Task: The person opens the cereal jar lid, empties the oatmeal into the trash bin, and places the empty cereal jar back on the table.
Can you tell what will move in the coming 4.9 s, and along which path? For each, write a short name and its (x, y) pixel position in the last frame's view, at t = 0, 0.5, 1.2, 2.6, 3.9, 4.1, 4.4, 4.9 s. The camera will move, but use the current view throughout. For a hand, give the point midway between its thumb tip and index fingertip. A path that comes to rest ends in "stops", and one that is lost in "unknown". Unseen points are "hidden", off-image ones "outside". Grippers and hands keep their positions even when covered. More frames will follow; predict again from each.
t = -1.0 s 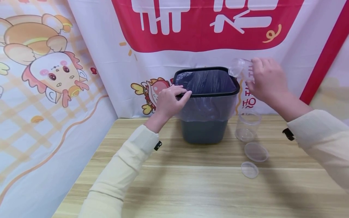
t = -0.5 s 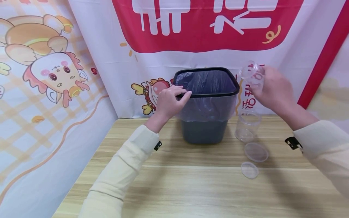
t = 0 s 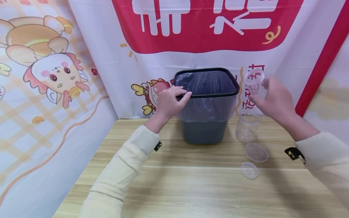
small clear plastic jar: (256, 84) (256, 97) (252, 119) (233, 149) stops
left hand: (187, 92) (187, 92) (187, 93) (187, 93) (185, 89) (181, 88) (170, 92) (160, 116)
right hand: (252, 89) (251, 101) (244, 121) (226, 151) (234, 144) (238, 136) (247, 123) (252, 116)

